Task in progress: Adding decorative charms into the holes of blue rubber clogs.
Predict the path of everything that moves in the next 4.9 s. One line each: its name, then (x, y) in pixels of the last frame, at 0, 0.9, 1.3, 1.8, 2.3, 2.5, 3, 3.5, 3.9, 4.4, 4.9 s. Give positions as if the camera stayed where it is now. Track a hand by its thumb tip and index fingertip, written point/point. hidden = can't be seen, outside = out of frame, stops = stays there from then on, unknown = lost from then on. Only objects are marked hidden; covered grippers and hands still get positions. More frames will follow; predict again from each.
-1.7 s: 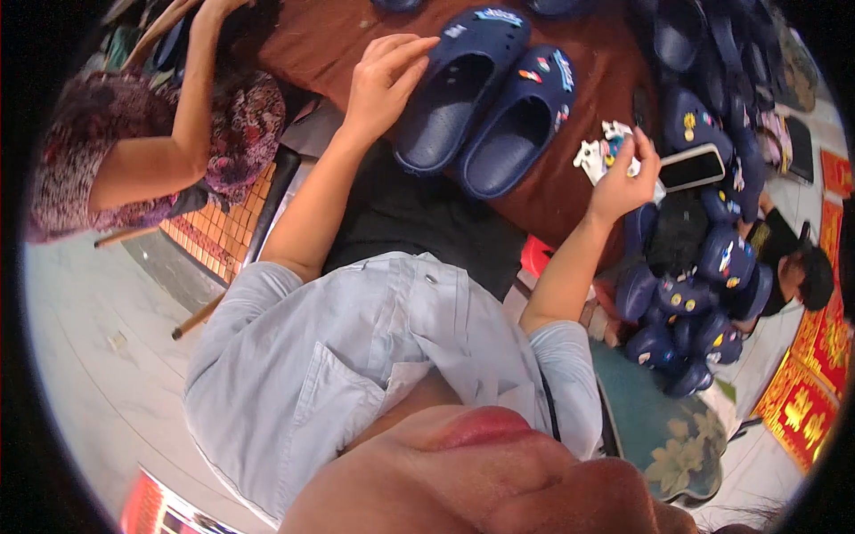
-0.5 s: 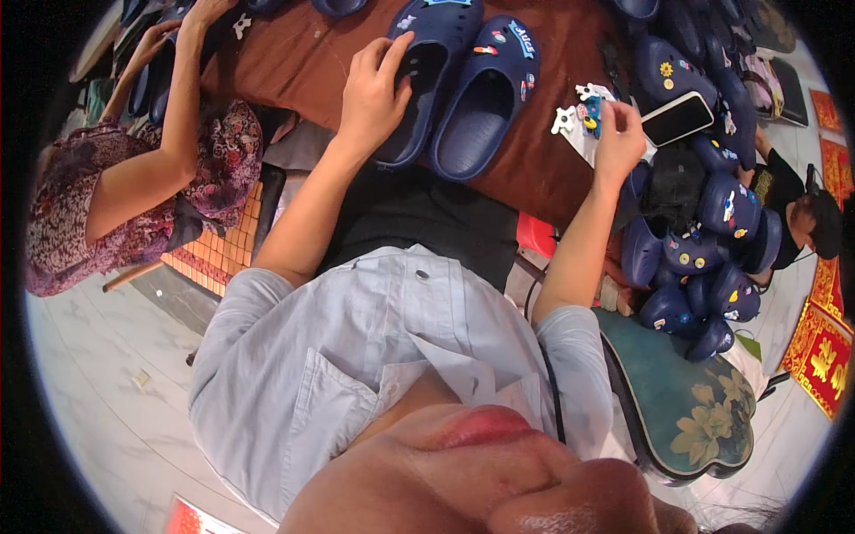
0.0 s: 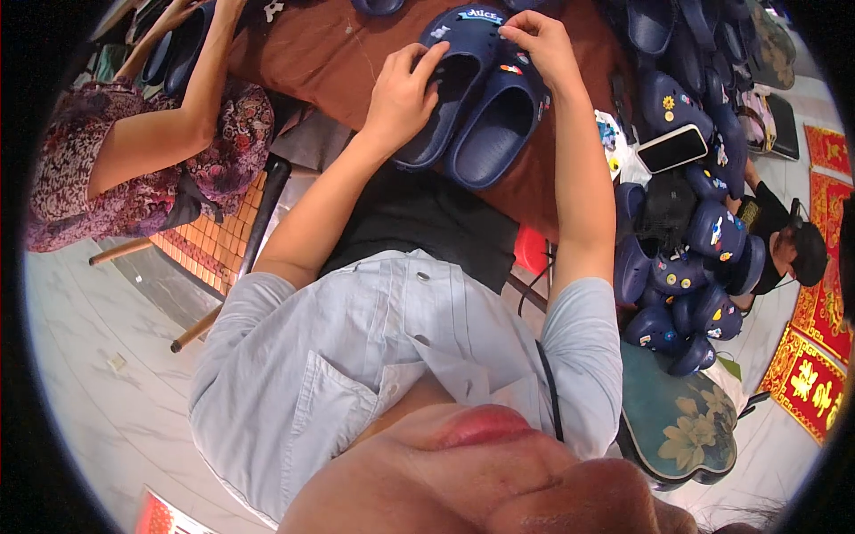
navy clog with Alice banner and pale charms: (449, 83) (450, 82) (451, 83) (452, 83) (447, 88) (449, 89) (443, 84) (435, 80) stops
small pale lilac charm: (501, 32) (488, 34) stops
small white and pink charm: hidden hidden hidden hidden hidden hidden (620, 140) (504, 45) (478, 48) (476, 48) (484, 50)
right hand: (501, 32)/(504, 29) (514, 42)/(500, 32) (513, 48)/(493, 36) (608, 93)/(606, 83) (616, 161)/(619, 152) (611, 149)/(617, 142) (616, 141)/(622, 139) (512, 54)/(514, 45) (486, 57)/(485, 48) (492, 73)/(477, 53) (566, 87)/(563, 75)

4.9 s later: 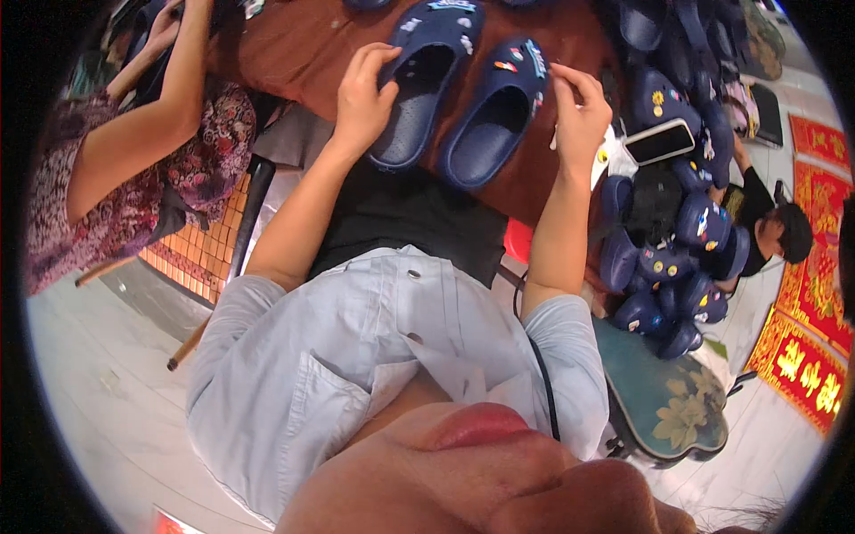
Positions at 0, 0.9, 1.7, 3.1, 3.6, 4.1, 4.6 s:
navy clog with Alice banner and pale charms: (425, 77) (450, 73) (450, 73) (440, 80) (441, 78) (442, 77) (449, 65)
small white and pink charm: (466, 44) (466, 44) (466, 44) (494, 51) (491, 50) stops
left hand: (391, 81)/(399, 52) (400, 67)/(402, 40) (459, 115)/(476, 98) (435, 47)/(432, 36) (427, 49)/(433, 34) (415, 54)/(432, 36) (419, 86)/(438, 62)
right hand: (560, 83)/(556, 71) (570, 146)/(581, 146) (583, 144)/(590, 141) (467, 89)/(469, 69) (463, 88)/(465, 68) (459, 88)/(461, 70) (549, 93)/(554, 79)

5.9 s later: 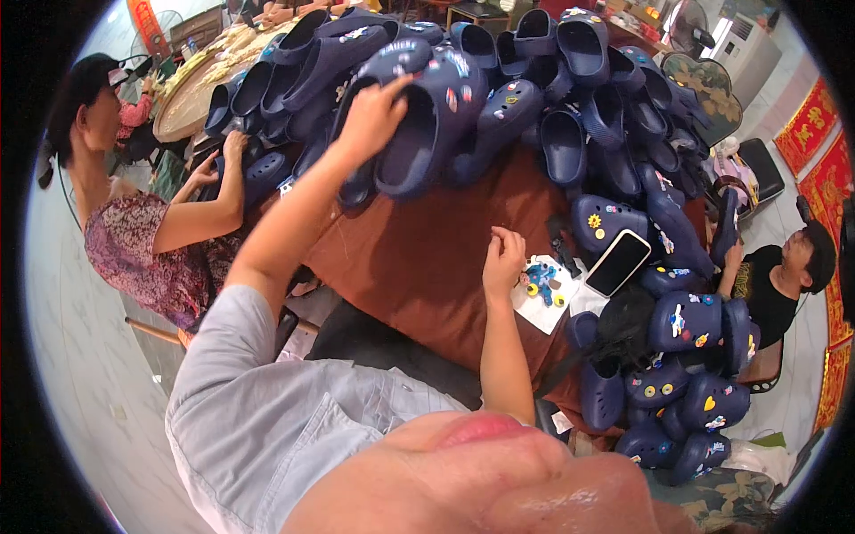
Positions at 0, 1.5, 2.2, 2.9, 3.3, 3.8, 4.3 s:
navy clog with Alice banner and pale charms: (374, 107) (434, 45) (444, 41) (444, 41) (444, 41) (444, 41) hidden
navy clog with Alice banner and colorful charms: (430, 123) (478, 67) (475, 41) (475, 41) (475, 41) (475, 41) hidden
navy clog with blue and yellow charms: (534, 40) (534, 40) (534, 40) (542, 35) (532, 4) (401, 217) (396, 252)
navy clog with white dog and yellow charms: (583, 47) (583, 47) (583, 47) (595, 50) (584, 70) (486, 229) (447, 273)
left hand: (406, 103)/(415, 77) (471, 49)/(472, 31) (533, 67)/(532, 33) (557, 69)/(551, 52) (536, 75)/(533, 51) (392, 301)/(388, 280) (387, 329)/(388, 303)
right hand: (500, 240)/(498, 233) (487, 250)/(486, 241) (541, 180)/(563, 163) (612, 83)/(629, 82) (597, 112)/(622, 99) (511, 295)/(534, 257) (459, 326)/(477, 305)

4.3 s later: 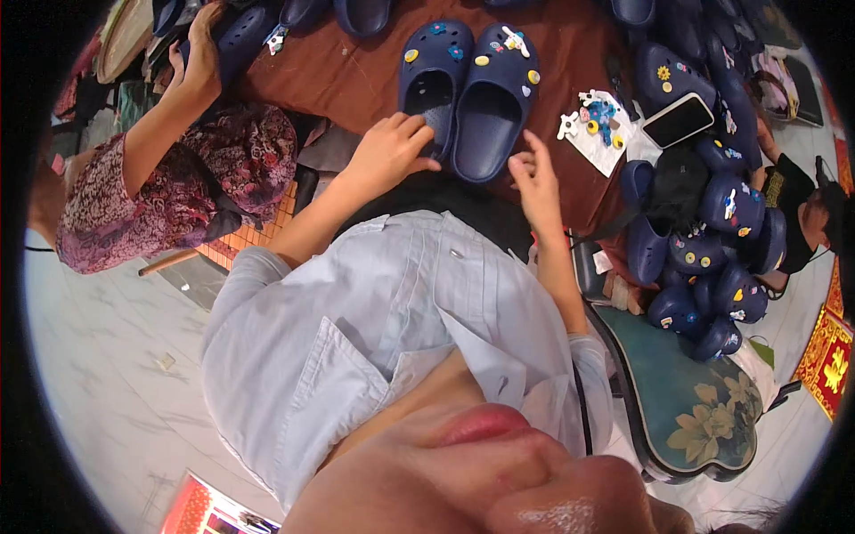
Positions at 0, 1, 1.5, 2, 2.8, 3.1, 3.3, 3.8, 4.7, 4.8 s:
round yellow charm: (533, 76) (533, 80) (533, 80) (533, 80) (538, 92) hidden hidden hidden hidden hidden
white long-eared dog charm: (514, 40) (514, 40) (514, 40) (514, 40) (514, 40) (514, 40) (514, 40) (506, 34) (597, 103) (592, 102)
left hand: (431, 171)/(429, 141) (466, 97)/(490, 61) (468, 96)/(491, 61) (469, 98)/(491, 62) (464, 96)/(487, 61) (464, 95)/(487, 61) (466, 95)/(488, 59) (467, 95)/(489, 59) (469, 97)/(488, 57) (469, 97)/(484, 52)
right hand: (511, 161)/(528, 136) (538, 89)/(545, 78) (602, 108)/(610, 103) (552, 66)/(558, 69) (546, 86)/(545, 80) (600, 98)/(605, 94) (607, 113)/(622, 118) (505, 34)/(542, 32) (604, 99)/(619, 109) (606, 102)/(625, 113)

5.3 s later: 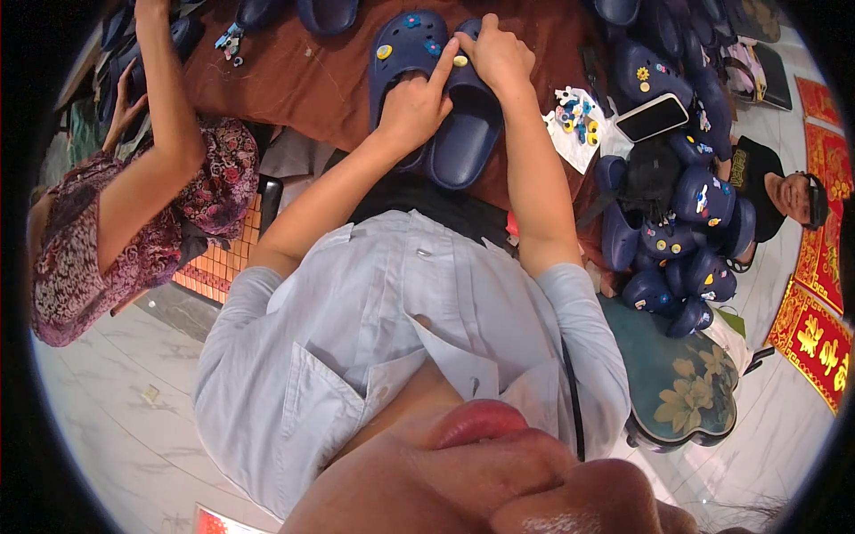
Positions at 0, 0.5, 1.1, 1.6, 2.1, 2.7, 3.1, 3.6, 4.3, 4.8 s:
left hand: (443, 99)/(451, 41) (444, 102)/(455, 45) (452, 102)/(450, 41) (444, 107)/(442, 41) (453, 106)/(460, 47) (455, 103)/(466, 75) (458, 101)/(469, 83) (464, 101)/(478, 85) (441, 104)/(443, 90) (451, 105)/(451, 91)
right hand: (458, 40)/(488, 32) (512, 49)/(506, 47) (555, 80)/(564, 78) (452, 68)/(461, 66) (477, 58)/(477, 61) (461, 52)/(471, 55) (466, 58)/(473, 60) (474, 68)/(485, 59) (467, 58)/(471, 57) (584, 104)/(584, 106)

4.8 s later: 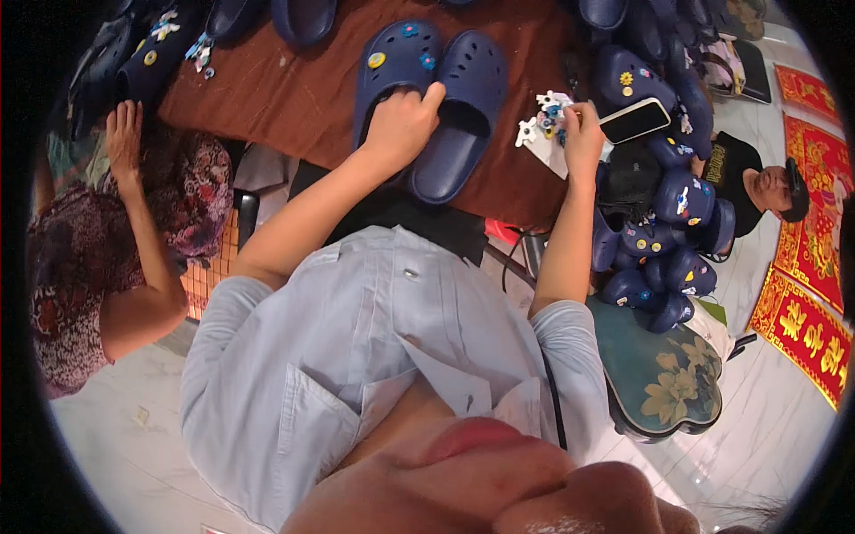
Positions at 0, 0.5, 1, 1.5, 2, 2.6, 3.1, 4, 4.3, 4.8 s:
navy clog with blue and yellow charms: (395, 85) (394, 83) (392, 87) (393, 84) (391, 87) (382, 90) (380, 94) (392, 85) stops
round yellow badge charm: (377, 60) (377, 60) (377, 60) (377, 60) (377, 60) (365, 64) (358, 65) hidden hidden hidden
left hand: (433, 113)/(434, 99) (434, 118)/(440, 87) (432, 121)/(441, 85) (432, 119)/(441, 83) (429, 125)/(437, 87) (431, 126)/(439, 91) (431, 122)/(437, 88) (429, 122)/(438, 85) stops
right hand: (566, 109)/(567, 110) (454, 57)/(444, 38) (480, 73)/(486, 63) (530, 81)/(532, 69) (408, 44)/(404, 37) (377, 72)/(371, 63) (361, 56)/(346, 52) (423, 44)/(424, 28) (557, 105)/(566, 103) (565, 73)/(577, 74)

